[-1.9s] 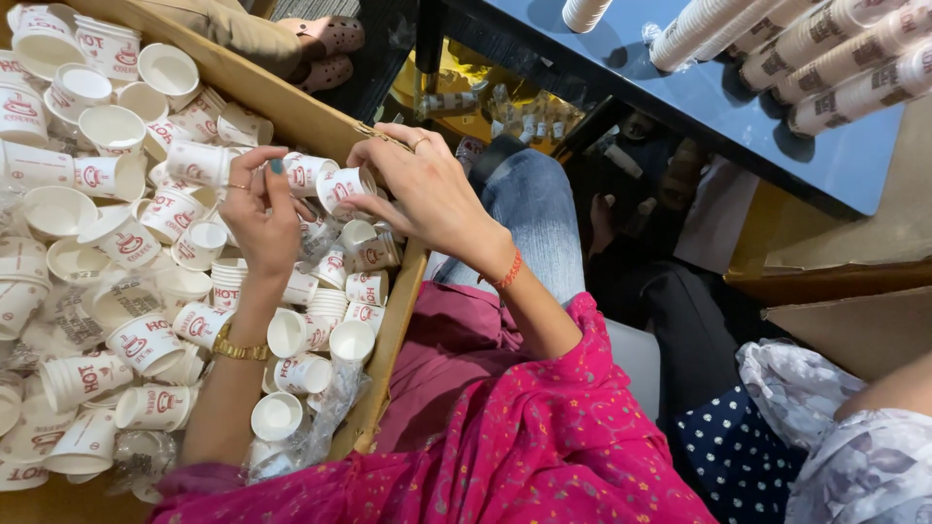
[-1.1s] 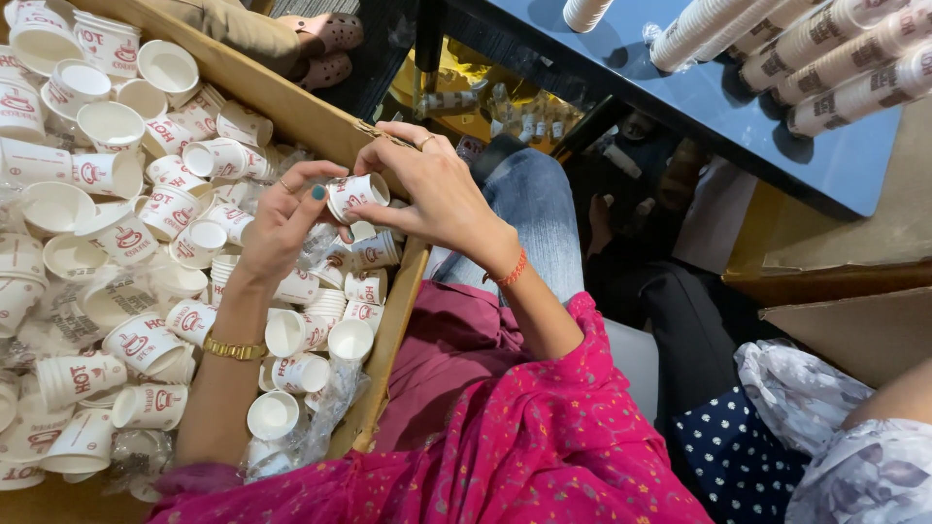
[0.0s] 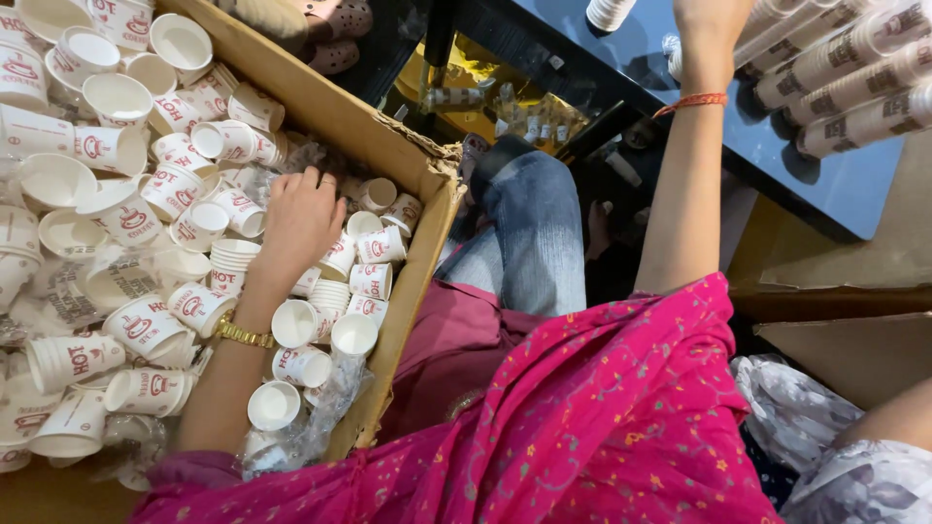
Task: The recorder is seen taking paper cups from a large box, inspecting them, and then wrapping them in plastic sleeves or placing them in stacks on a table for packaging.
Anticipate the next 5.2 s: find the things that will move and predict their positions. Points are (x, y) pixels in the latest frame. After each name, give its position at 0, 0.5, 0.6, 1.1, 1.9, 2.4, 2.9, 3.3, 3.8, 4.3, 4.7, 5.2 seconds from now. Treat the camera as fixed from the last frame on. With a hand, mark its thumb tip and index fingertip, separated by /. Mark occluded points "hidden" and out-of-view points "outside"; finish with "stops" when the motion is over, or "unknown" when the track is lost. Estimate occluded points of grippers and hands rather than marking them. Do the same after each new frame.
tall stack of paper cups: (609, 12) outside outside outside outside outside outside outside outside outside outside outside
white HOT paper cup: hidden hidden hidden hidden hidden hidden hidden hidden hidden (366, 129) (448, 82) outside
left hand: (343, 202)/(330, 185) (352, 205)/(335, 193) (353, 203)/(336, 186) (353, 198)/(336, 186) (353, 197)/(336, 187) (351, 200)/(333, 188) (349, 200)/(332, 189) (352, 190)/(327, 178) (345, 205)/(322, 181) (365, 144)/(338, 83) (343, 156)/(331, 116) (150, 232)/(90, 208)

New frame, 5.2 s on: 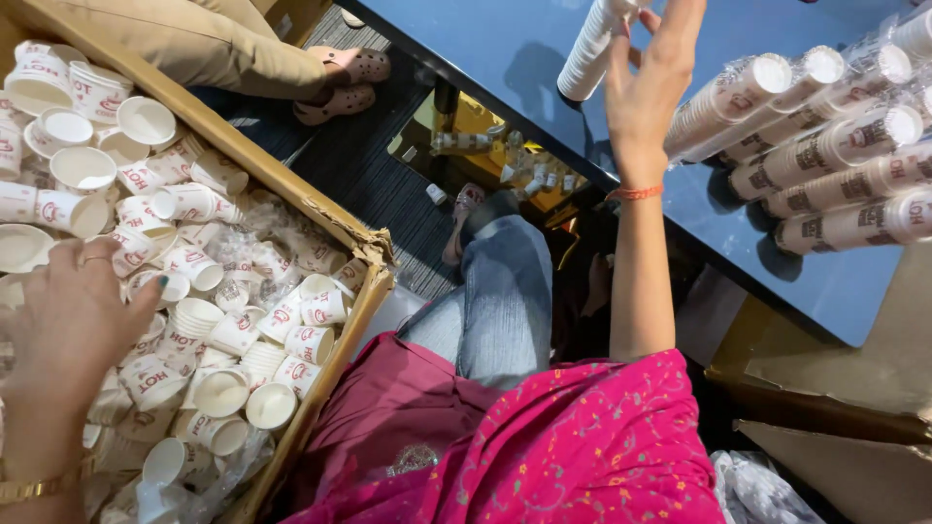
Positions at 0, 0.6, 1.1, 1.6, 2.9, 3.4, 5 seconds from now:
tall stack of paper cups: (597, 44) (496, 2) (520, 6) (555, 40) (574, 28) (582, 29) (563, 33)
left hand: (153, 283)/(101, 259) (147, 298)/(76, 259) (151, 306)/(73, 275) (152, 305)/(72, 271) (79, 293)/(35, 278) unknown
right hand: (626, 17)/outside outside outside (542, 52)/outside outside (582, 3)/outside (515, 88)/(564, 43)

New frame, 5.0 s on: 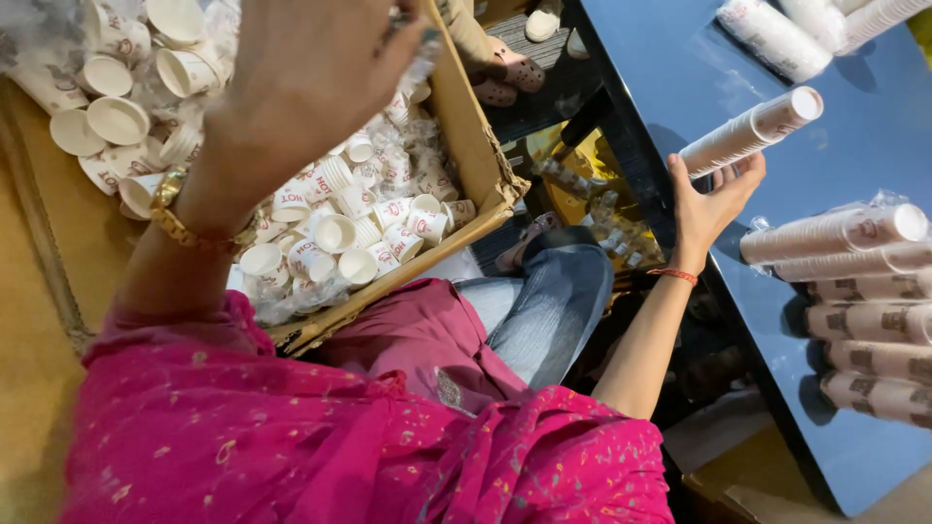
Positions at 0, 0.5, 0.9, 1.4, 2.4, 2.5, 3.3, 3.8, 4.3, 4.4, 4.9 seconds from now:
tall stack of paper cups: (747, 134) (763, 150) (763, 150) (763, 150) (763, 150) (763, 150) (763, 150) (763, 150) (751, 164) (755, 163) (672, 202)
clear plastic sleeve: (419, 58) (775, 204) (759, 274) (840, 275) (722, 169) (723, 173) (783, 177) (787, 131) (760, 163) (761, 162) (672, 202)
left hand: (444, 39)/(422, 30) (766, 242)/(784, 194) (775, 224)/(759, 240) (753, 184)/(740, 198) (771, 149)/(738, 144) (770, 142)/(744, 140) (789, 115)/(748, 138) (769, 119)/(745, 126) (701, 159)/(712, 142) (699, 161)/(715, 143) (695, 139)/(682, 142)
right hand: (673, 158)/(743, 143) (739, 223)/(728, 212) (832, 245)/(823, 237) (773, 200)/(771, 183) (829, 183)/(822, 177) (847, 169)/(851, 165) (861, 131)/(838, 133) (835, 145)/(822, 141) (741, 189)/(751, 186) (736, 198)/(744, 191) (719, 198)/(737, 188)

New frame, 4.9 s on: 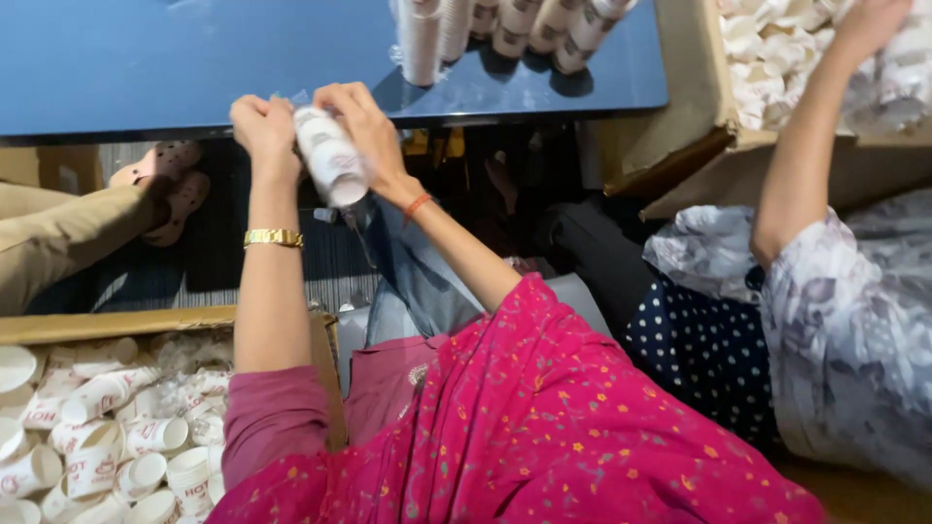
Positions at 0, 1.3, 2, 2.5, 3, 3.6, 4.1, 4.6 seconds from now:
tall stack of paper cups: (331, 156) (340, 193) (385, 165) (408, 194) (369, 189) (392, 200) (368, 129) (399, 63)
clear plastic sleeve: (331, 156) (334, 192) (379, 163) (402, 193) (364, 187) (388, 199) (357, 123) (394, 57)
left hand: (281, 98)/(278, 113) (396, 103)/(392, 104) (396, 91)/(402, 103) (405, 119)/(409, 121) (374, 109)/(377, 117) (396, 116)/(393, 139) (370, 113)/(386, 115) (391, 109)/(376, 88)
right hand: (330, 127)/(324, 108) (387, 124)/(379, 92) (433, 98)/(420, 78) (438, 93)/(423, 83) (408, 104)/(400, 98) (425, 91)/(413, 80) (393, 176)/(409, 105) (403, 124)/(429, 90)

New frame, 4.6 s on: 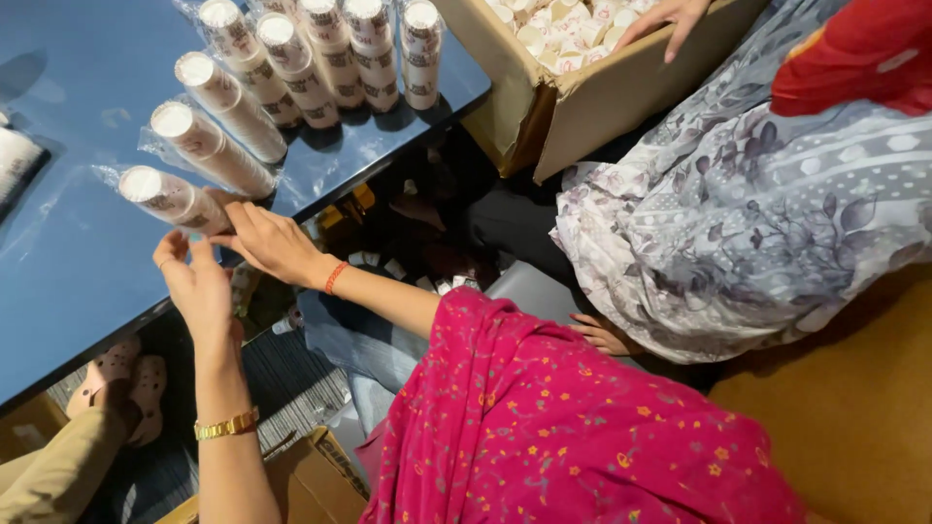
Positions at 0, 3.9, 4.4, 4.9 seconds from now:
tall stack of paper cups: (178, 201) (130, 171) stops
clear plastic sleeve: (172, 198) (125, 169) stops

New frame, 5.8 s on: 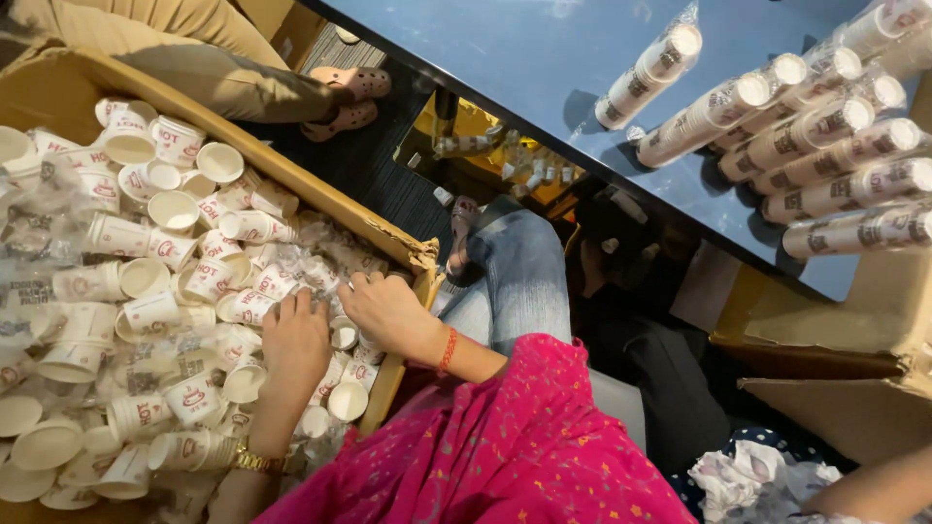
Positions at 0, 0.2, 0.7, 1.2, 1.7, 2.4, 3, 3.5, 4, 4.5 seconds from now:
white HOT paper cup: hidden hidden hidden (323, 278) (325, 278) hidden hidden hidden (351, 287) (342, 311)
white HOT paper cup: hidden hidden hidden hidden hidden hidden hidden hidden (249, 297) (313, 295)
left hand: (324, 326)/(318, 309) (327, 332)/(316, 302) (311, 335)/(309, 300) (306, 304)/(250, 241) (260, 274)/(184, 261) (331, 329)/(322, 318) (320, 332)/(316, 297) (310, 342)/(306, 315) (269, 283)/(248, 273) (322, 296)/(324, 275)
right hand: (366, 310)/(355, 295) (368, 305)/(358, 289) (369, 306)/(361, 289) (331, 301)/(326, 259) (315, 294)/(313, 245) (343, 303)/(346, 275) (356, 318)/(362, 294) (355, 316)/(363, 294) (339, 299)/(352, 274) (334, 324)/(323, 263)

